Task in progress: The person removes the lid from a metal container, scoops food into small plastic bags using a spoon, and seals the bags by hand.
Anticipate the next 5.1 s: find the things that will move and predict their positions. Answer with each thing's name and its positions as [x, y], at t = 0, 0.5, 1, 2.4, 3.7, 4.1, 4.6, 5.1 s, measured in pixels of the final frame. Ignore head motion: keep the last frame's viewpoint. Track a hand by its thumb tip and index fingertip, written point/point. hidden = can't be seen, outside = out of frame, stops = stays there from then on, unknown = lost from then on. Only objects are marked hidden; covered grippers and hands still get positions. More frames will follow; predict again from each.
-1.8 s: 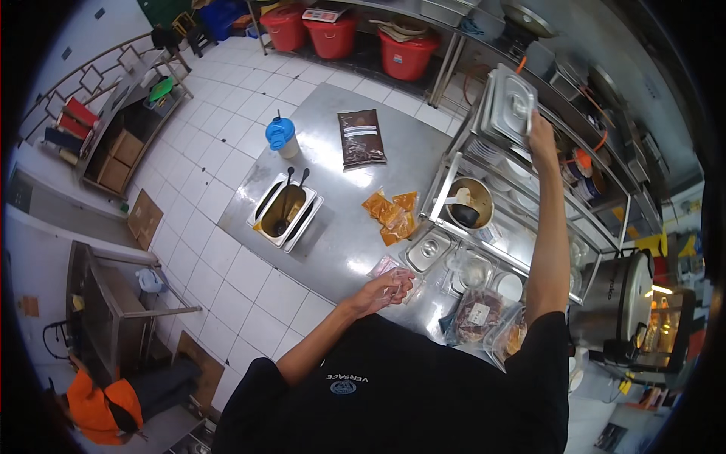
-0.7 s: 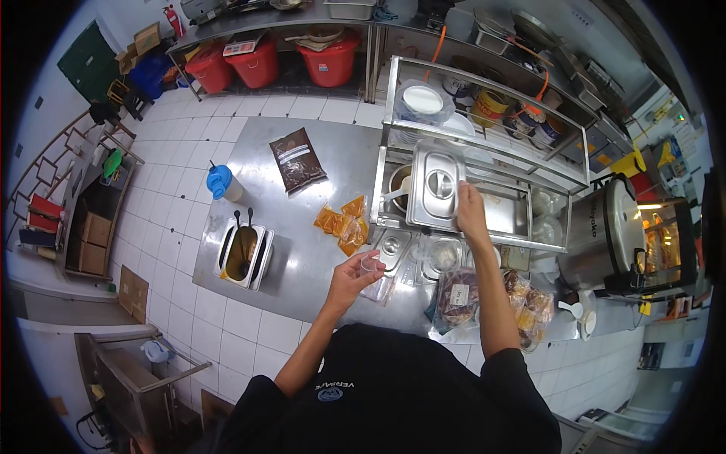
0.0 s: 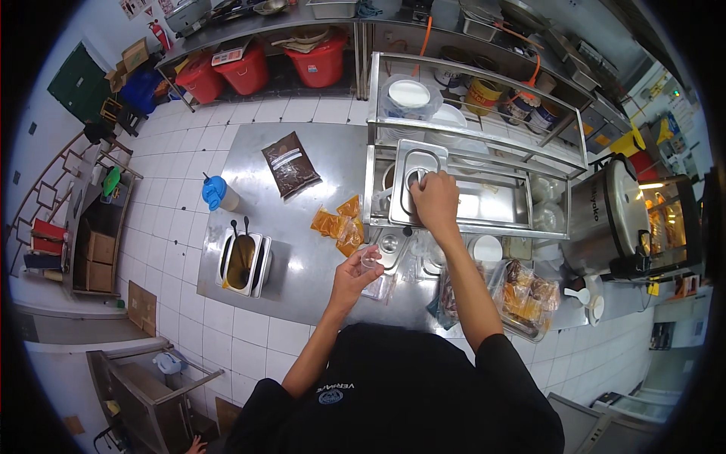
steel pan lid: [419, 182] [464, 278] [420, 279] stops
black long-handled spoon: hidden [409, 208] [409, 208] [409, 208] [416, 196] [418, 199] [426, 194] [420, 198]
small clear zip bag: [370, 260] [373, 265] [391, 272] [386, 296] [377, 279] [380, 255] [387, 250] [395, 248]
left hand: [381, 271]/[377, 248] [383, 275]/[376, 249] [396, 286]/[396, 260] [397, 309]/[406, 287] [386, 291]/[383, 260] [391, 268]/[380, 233] [397, 262]/[388, 232] [410, 260]/[400, 230]
right hand: [416, 182]/[426, 188] [464, 289]/[464, 272] [448, 278]/[452, 265] [396, 301]/[390, 304] [428, 210]/[425, 200] [437, 216]/[429, 206] [443, 206]/[435, 197] [442, 208]/[432, 197]

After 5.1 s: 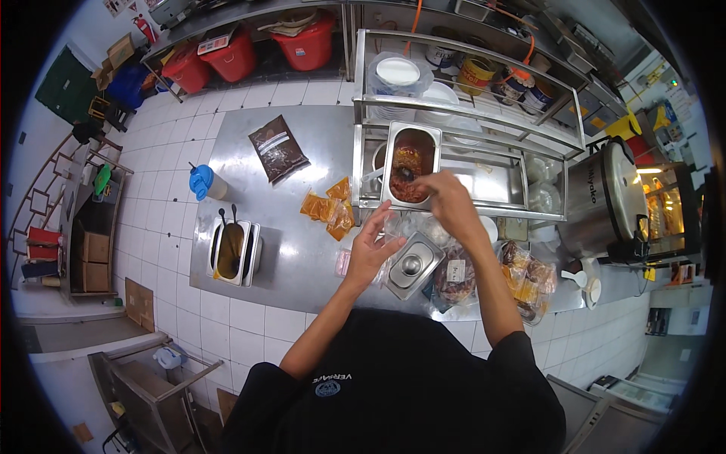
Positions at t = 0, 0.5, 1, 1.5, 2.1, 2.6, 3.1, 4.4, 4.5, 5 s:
black long-handled spoon: [413, 178] [411, 181] [437, 185] [442, 183] [437, 187] [441, 190] [455, 173] [423, 165] [423, 165] [417, 163]
small clear zip bag: [387, 230] [383, 224] [382, 226] [366, 214] [358, 214] [356, 212] [374, 191] [393, 178] stops
left hand: [403, 243]/[393, 212] [397, 232]/[388, 206] [395, 238]/[380, 206] [383, 227]/[363, 193] [377, 226]/[356, 192] [376, 223]/[354, 189] [391, 202]/[373, 171] [408, 188]/[388, 156] stops
right hand: [436, 188]/[425, 177] [415, 184]/[409, 181] [457, 181]/[442, 183] [460, 184]/[447, 185] [458, 187]/[445, 187] [461, 189]/[447, 189] [492, 171]/[474, 172] [432, 174]/[427, 164] [435, 176]/[428, 165] [432, 170]/[423, 163]

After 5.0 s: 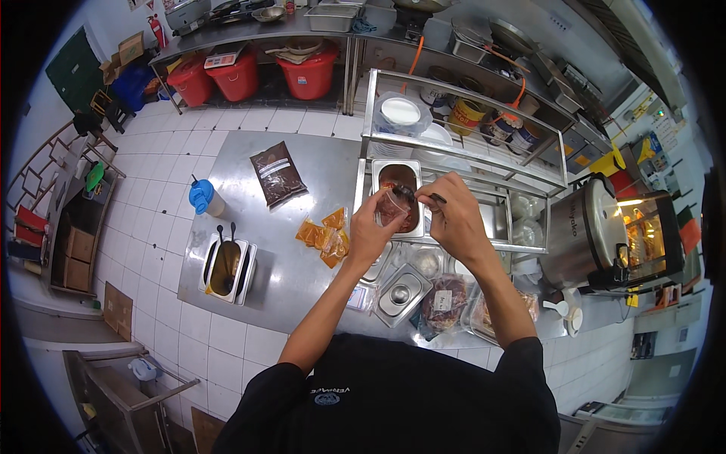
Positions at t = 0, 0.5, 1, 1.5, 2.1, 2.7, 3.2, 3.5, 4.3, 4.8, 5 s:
black long-handled spoon: [419, 196] [410, 201] [442, 183] [416, 181] stops
small clear zip bag: [389, 210] [388, 209] [381, 206] [395, 208] [410, 216] [419, 229] [433, 274] [496, 315] hidden hidden hidden
left hand: [403, 217]/[388, 188] [402, 214]/[386, 190] [393, 210]/[377, 189] [401, 214]/[384, 192] [405, 209]/[406, 202] [414, 219]/[417, 215] [427, 261]/[431, 262] [423, 289]/[427, 277] [353, 313]/[360, 283] [354, 308]/[352, 283] [355, 307]/[350, 282]
right hand: [431, 204]/[425, 197] [424, 214]/[416, 205] [456, 178]/[449, 180] [403, 216]/[406, 208] [431, 214]/[429, 211] [428, 226]/[427, 222] [446, 275]/[445, 273] [505, 319]/[505, 316] [480, 295]/[484, 286] [373, 300]/[374, 295] [371, 301]/[374, 299]

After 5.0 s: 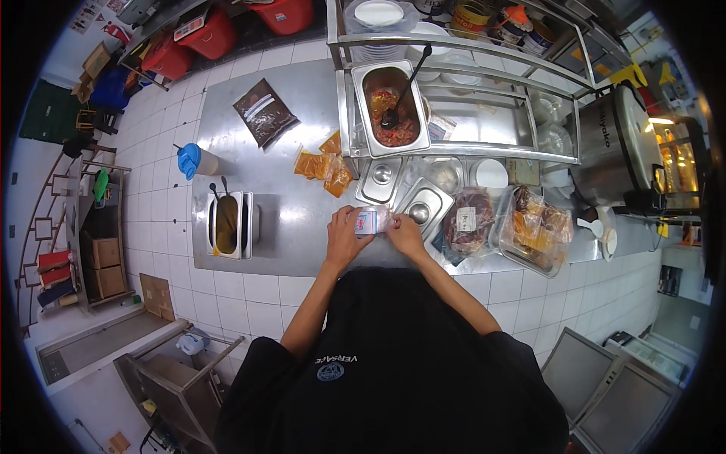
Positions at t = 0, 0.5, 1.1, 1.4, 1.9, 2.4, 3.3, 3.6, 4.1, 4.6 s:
small clear zip bag: hidden hidden [383, 220] [391, 221] [411, 216] [421, 213] [409, 218] [411, 224] [406, 215] [401, 220]
left hand: [371, 236]/[361, 209] [372, 235]/[359, 209] [370, 234]/[355, 211] [372, 236]/[357, 210] [395, 218]/[387, 210] [403, 208]/[409, 208] [411, 226]/[408, 228] [413, 237]/[410, 238] [404, 228]/[399, 229] [392, 226]/[388, 227]
right hand: [389, 226]/[392, 223] [390, 221]/[388, 218] [390, 222]/[388, 225] [407, 218]/[407, 217] [426, 210]/[428, 212] [434, 203]/[438, 200] [415, 216]/[412, 220] [413, 227]/[412, 235] [407, 220]/[416, 223] [404, 240]/[403, 232]

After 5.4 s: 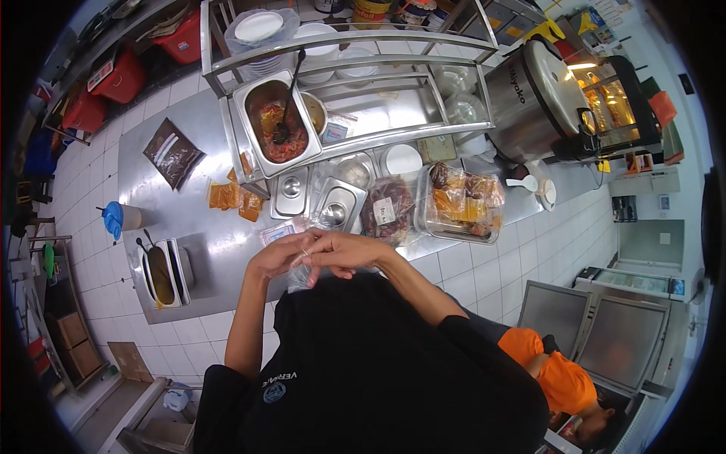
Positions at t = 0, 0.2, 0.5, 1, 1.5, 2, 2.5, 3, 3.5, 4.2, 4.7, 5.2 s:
black long-handled spoon: [289, 96] [289, 96] [289, 96] [284, 114] [284, 142] [320, 126] [320, 125] [319, 121] [322, 84] [272, 82] [250, 95] [249, 106]
small clear zip bag: [304, 266] [302, 257] [289, 246] [280, 236] [272, 201] [256, 206] [242, 195] [240, 181] [251, 147] [265, 140] stops
left hand: [303, 234]/[322, 237] [306, 252]/[326, 247] [311, 269]/[313, 251] [273, 228]/[278, 216] [271, 194]/[275, 180] [260, 199]/[265, 183] [245, 195]/[246, 181] [264, 179]/[230, 154] [270, 154]/[244, 122] [280, 153]/[252, 122] [281, 148]/[247, 120] [279, 142]/[247, 118]
right hand: [308, 258]/[305, 270] [304, 255]/[305, 265] [313, 141]/[313, 143] [288, 101]/[293, 99] [287, 139]/[290, 136] [347, 105]/[338, 114] [353, 106]/[342, 112] [353, 104]/[342, 109] [367, 49]/[353, 60] [278, 59]/[282, 65] [254, 82]/[260, 76] [256, 105]/[258, 92]

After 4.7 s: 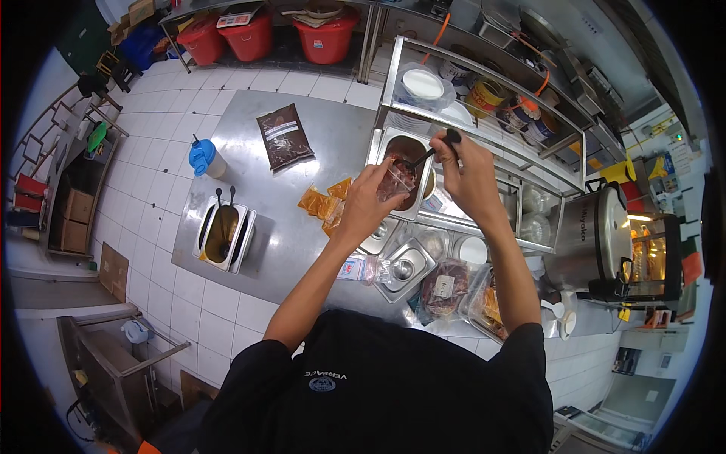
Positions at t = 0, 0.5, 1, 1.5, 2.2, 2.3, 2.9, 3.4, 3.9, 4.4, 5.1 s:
black long-handled spoon: [430, 153] [429, 162] [448, 155] [438, 152] stops
small clear zip bag: [394, 183] [396, 182] [393, 180] [392, 177] [412, 176] [414, 180] [421, 185] [426, 196] [428, 245] [494, 328] hidden
left hand: [406, 198]/[390, 159] [405, 192]/[389, 157] [404, 191]/[388, 155] [402, 186]/[382, 150] [420, 189]/[399, 146] [422, 193]/[413, 159] [417, 181]/[417, 172] [421, 182]/[422, 176] [421, 236]/[425, 235] [386, 252]/[391, 250] [318, 226]/[315, 222]
right hand: [435, 145]/[438, 141] [429, 163]/[435, 154] [465, 142]/[463, 143] [453, 155]/[467, 147] [436, 174]/[436, 170] [438, 174]/[439, 172] [444, 178]/[441, 176] [442, 187]/[440, 183] [441, 246]/[442, 245] [507, 330]/[507, 330] [454, 299]/[455, 302]

